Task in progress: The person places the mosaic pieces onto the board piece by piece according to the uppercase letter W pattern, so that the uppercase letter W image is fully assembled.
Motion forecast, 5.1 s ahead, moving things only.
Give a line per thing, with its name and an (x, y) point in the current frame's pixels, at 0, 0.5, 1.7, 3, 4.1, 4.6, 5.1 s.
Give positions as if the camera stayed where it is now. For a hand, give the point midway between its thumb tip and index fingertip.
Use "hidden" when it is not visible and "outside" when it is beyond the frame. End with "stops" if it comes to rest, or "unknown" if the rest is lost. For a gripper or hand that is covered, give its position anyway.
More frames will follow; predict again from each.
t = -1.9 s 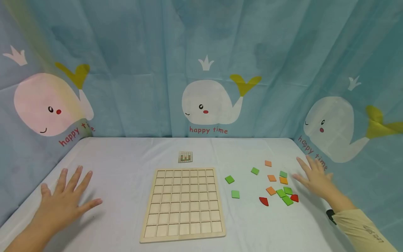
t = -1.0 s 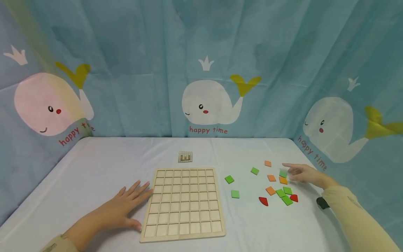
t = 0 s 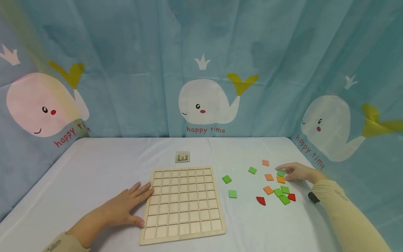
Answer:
mint green square tile: (281, 174) (282, 174) (288, 168) (253, 167) (233, 175) (225, 180) (217, 182)
right hand: (279, 176) (280, 177) (286, 171) (250, 171) (230, 180) (223, 185) (213, 187)

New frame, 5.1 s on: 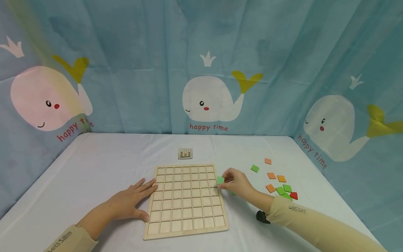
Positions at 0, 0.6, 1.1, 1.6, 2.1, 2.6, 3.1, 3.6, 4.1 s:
mint green square tile: (220, 180) (212, 181) (209, 179) (205, 182) stops
right hand: (217, 185) (209, 183) (205, 181) (202, 184) (202, 184) (210, 175) (226, 166) (241, 160) (252, 157)

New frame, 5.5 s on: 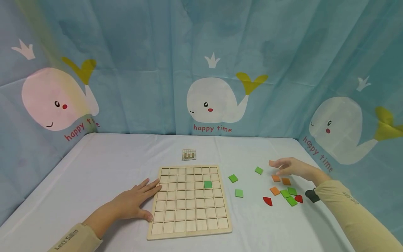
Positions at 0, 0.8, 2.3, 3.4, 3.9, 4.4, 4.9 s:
orange square tile: (276, 178) (276, 178) (276, 178) (276, 163) (269, 165) (261, 168) (250, 171)
right hand: (271, 171) (275, 180) (275, 181) (274, 164) (266, 164) (258, 166) (247, 170)

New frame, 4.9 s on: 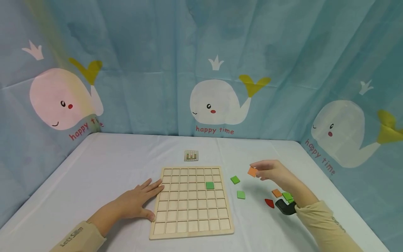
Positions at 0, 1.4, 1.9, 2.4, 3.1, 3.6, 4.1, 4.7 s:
orange square tile: (253, 172) (225, 187) (217, 190) (213, 192) stops
right hand: (249, 171) (221, 187) (213, 191) (209, 192) (208, 194) (208, 193) (220, 187) (237, 195)

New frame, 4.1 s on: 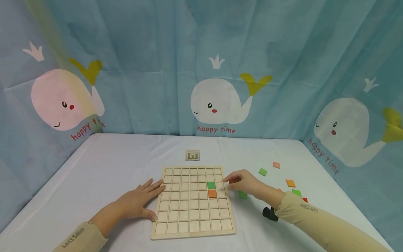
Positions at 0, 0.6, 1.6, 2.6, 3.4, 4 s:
light green square tile: (242, 195) (242, 195) (243, 194) (238, 191) (222, 191) (216, 199)
right hand: (222, 187) (239, 195) (240, 199) (234, 193) (219, 191) (213, 198)

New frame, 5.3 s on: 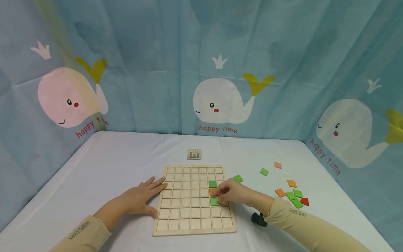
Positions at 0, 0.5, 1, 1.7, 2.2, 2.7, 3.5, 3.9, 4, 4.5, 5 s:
red quarter-circle tile: (272, 202) (272, 202) (272, 202) (272, 202) (272, 201) (271, 197) (264, 190) (256, 189) (253, 189) (244, 192) (236, 200)
right hand: (212, 200) (229, 185) (248, 185) (268, 203) (269, 204) (269, 200) (261, 191) (253, 189) (251, 190) (242, 194) (233, 200)

